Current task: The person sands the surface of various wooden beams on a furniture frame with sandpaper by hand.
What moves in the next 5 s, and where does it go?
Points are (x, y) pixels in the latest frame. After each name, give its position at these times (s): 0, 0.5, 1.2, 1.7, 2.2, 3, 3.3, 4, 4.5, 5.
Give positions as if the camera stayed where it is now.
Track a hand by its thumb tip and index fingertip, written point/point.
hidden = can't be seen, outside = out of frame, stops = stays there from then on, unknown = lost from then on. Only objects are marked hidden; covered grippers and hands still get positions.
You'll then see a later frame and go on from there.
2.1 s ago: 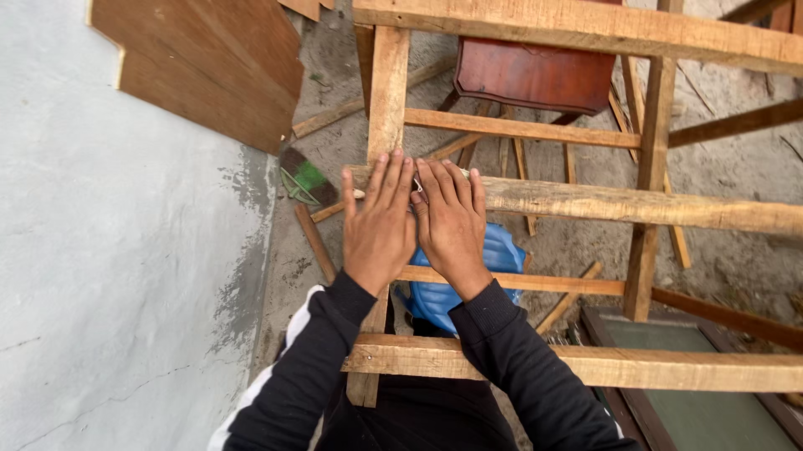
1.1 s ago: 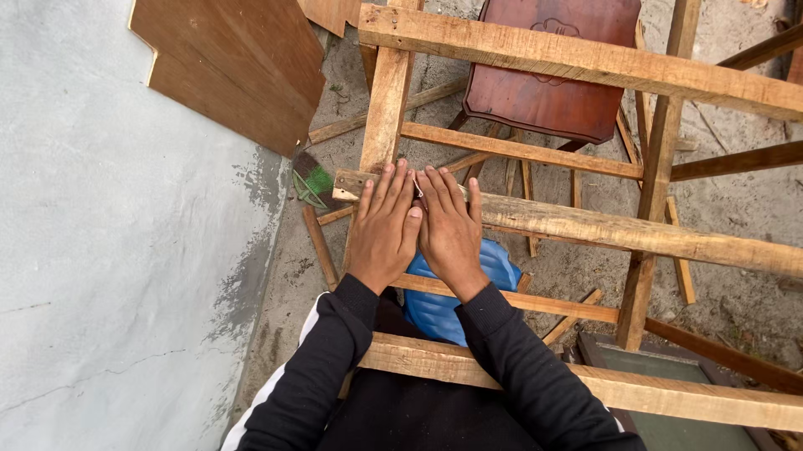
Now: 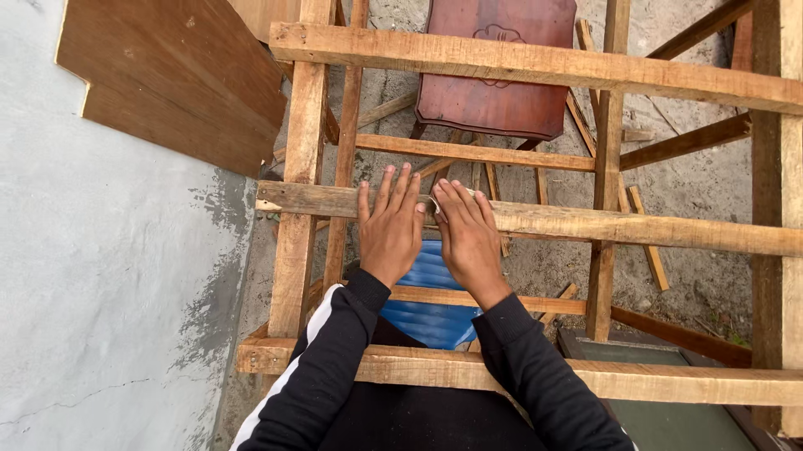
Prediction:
folded pale sandpaper: (455, 200) (502, 194) (509, 189) (508, 192) (544, 192) (561, 196) (581, 199) (601, 206) (604, 206) (641, 202)
left hand: (419, 205)/(414, 174) (443, 202)/(439, 174) (450, 202)/(445, 170) (482, 198)/(477, 168) (497, 200)/(491, 168) (517, 198)/(508, 169) (517, 194)/(510, 165) (518, 200)/(512, 171) (554, 209)/(547, 179) (576, 210)/(576, 177)
right hand: (439, 216)/(438, 189) (484, 205)/(486, 183) (489, 195)/(492, 170) (486, 205)/(487, 180) (519, 197)/(522, 174) (537, 203)/(541, 178) (549, 207)/(554, 180) (576, 213)/(574, 186) (576, 220)/(576, 194) (619, 212)/(615, 184)

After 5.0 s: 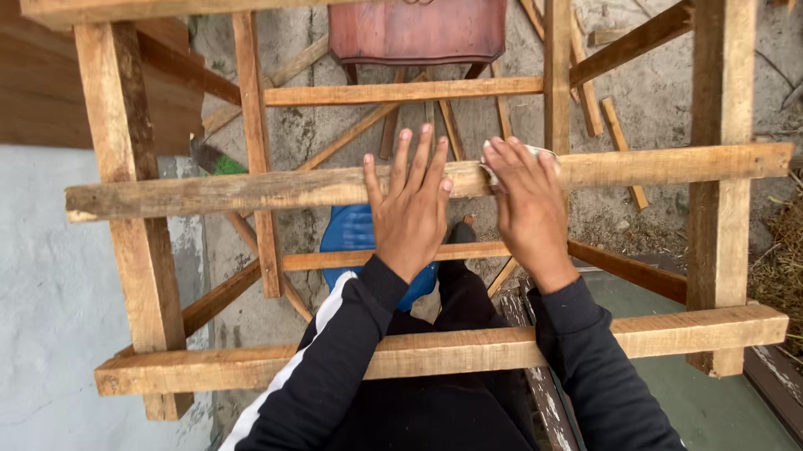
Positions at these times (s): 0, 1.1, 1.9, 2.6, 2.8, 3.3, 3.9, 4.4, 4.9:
folded pale sandpaper: (519, 165) (588, 162) (658, 152) (701, 145) (634, 166) (694, 154) (727, 162) (752, 149) (767, 161)
left hand: (445, 186)/(442, 144) (522, 182)/(521, 142) (550, 172)/(547, 132) (581, 172)/(581, 131) (595, 173)/(593, 131) (610, 173)/(610, 133) (648, 174)/(654, 134) (669, 179)/(672, 135) (712, 178)/(719, 133)
right hand: (497, 180)/(488, 146) (567, 176)/(559, 149) (627, 169)/(621, 144) (683, 161)/(676, 134) (605, 190)/(598, 162) (673, 172)/(665, 142) (687, 188)/(687, 153) (731, 165)/(737, 133) (729, 180)/(734, 149)

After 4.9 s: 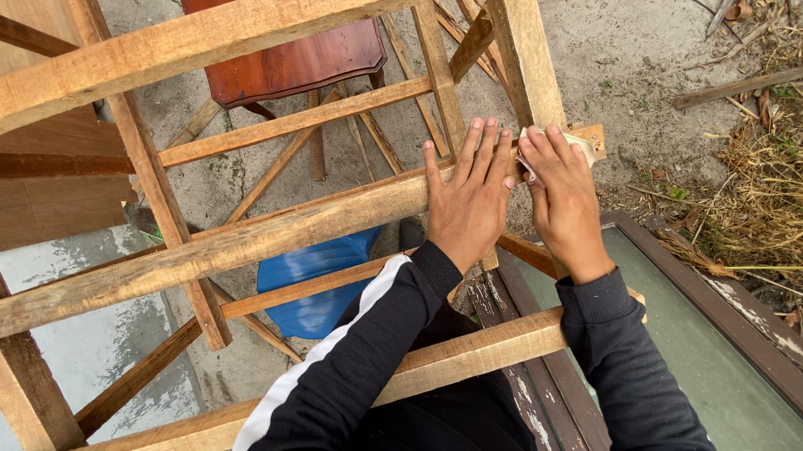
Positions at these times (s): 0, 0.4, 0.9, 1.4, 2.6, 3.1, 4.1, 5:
folded pale sandpaper: (556, 150) (573, 142) (542, 151) (528, 155) (524, 153) (474, 165) (434, 178) (393, 194)
left hand: (510, 178)/(507, 130) (510, 179)/(507, 132) (503, 177)/(500, 131) (486, 175)/(483, 130) (467, 181)/(463, 137) (431, 186)/(420, 145) (393, 197)/(382, 157) (350, 211)/(336, 174)
right hand: (530, 175)/(525, 144) (541, 149)/(538, 117) (517, 175)/(509, 140) (502, 174)/(493, 142) (498, 170)/(496, 131) (450, 191)/(438, 155) (413, 205)/(398, 170) (375, 210)/(360, 181)

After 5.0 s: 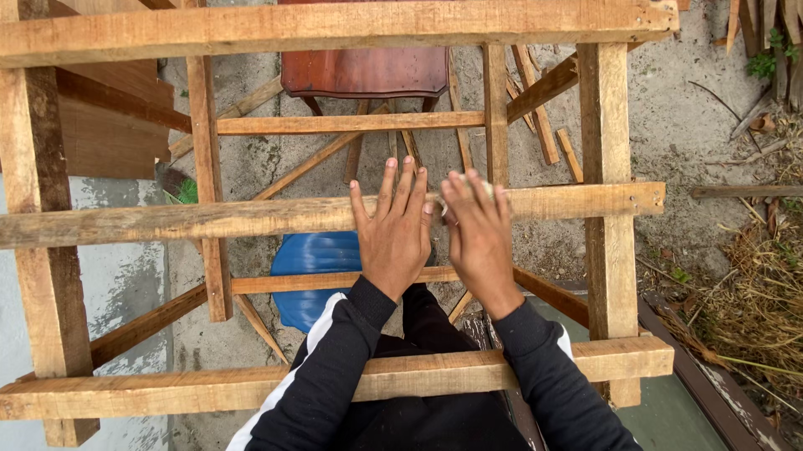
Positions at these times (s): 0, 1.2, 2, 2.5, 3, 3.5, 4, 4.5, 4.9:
folded pale sandpaper: (470, 199) (406, 206) (355, 209) (349, 206) (312, 208) (290, 206) (271, 209) (138, 215) (84, 216)
left hand: (426, 206)/(422, 169) (365, 212)/(358, 174) (315, 219)/(308, 179) (272, 220)/(263, 184) (265, 222)/(258, 184) (257, 215)/(247, 177) (172, 225)/(167, 186) (94, 226)/(87, 187) (39, 233)/(31, 195)
right hand: (449, 211)/(444, 181) (384, 216)/(381, 188) (335, 221)/(325, 191) (322, 207)/(322, 182) (291, 211)/(288, 187) (272, 224)/(262, 197) (247, 212)/(247, 185) (114, 230)/(107, 201) (62, 237)/(44, 206)

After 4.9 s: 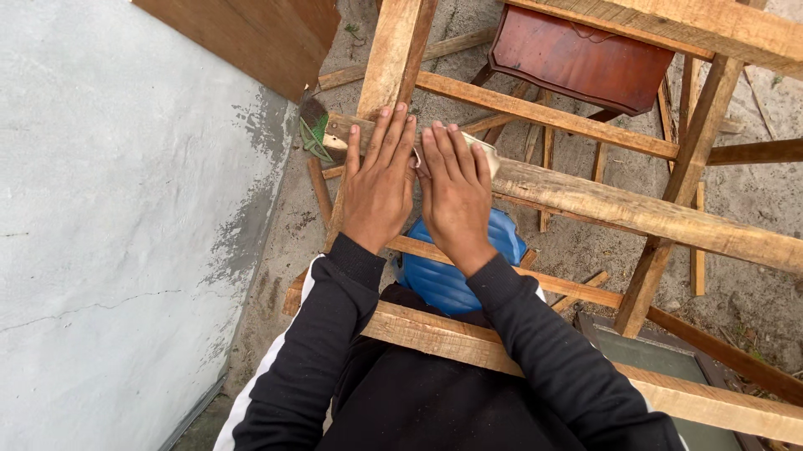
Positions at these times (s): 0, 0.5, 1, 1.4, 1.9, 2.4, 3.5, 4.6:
folded pale sandpaper: (459, 154) (419, 151) (412, 142) (453, 152) (507, 161) (519, 173) (563, 173) (557, 186)
left hand: (411, 157)/(408, 117) (371, 152)/(364, 112) (369, 151)/(360, 110) (412, 160)/(405, 116) (449, 175)/(444, 131) (485, 182)/(483, 139) (489, 176)/(486, 135) (509, 185)/(511, 144)
right hand: (423, 167)/(426, 133) (389, 167)/(390, 131) (379, 153)/(383, 118) (420, 165)/(425, 130) (481, 179)/(486, 143) (495, 186)/(499, 151) (531, 183)/(540, 150) (523, 203)/(534, 168)

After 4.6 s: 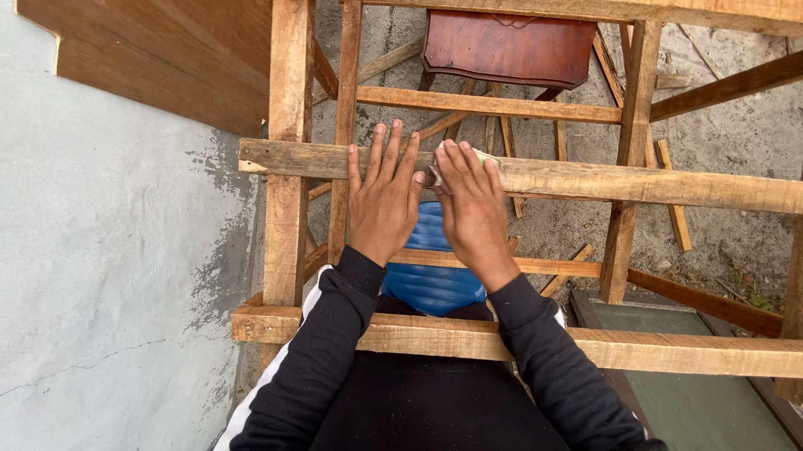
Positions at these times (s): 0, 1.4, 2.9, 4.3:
folded pale sandpaper: (465, 167) (432, 164) (405, 156) (349, 148)
left hand: (420, 174)/(415, 135) (382, 163)/(382, 129) (351, 163)/(349, 123) (309, 143)/(318, 110)
right hand: (438, 189)/(441, 154) (407, 187)/(408, 151) (376, 166)/(380, 132) (318, 155)/(324, 124)

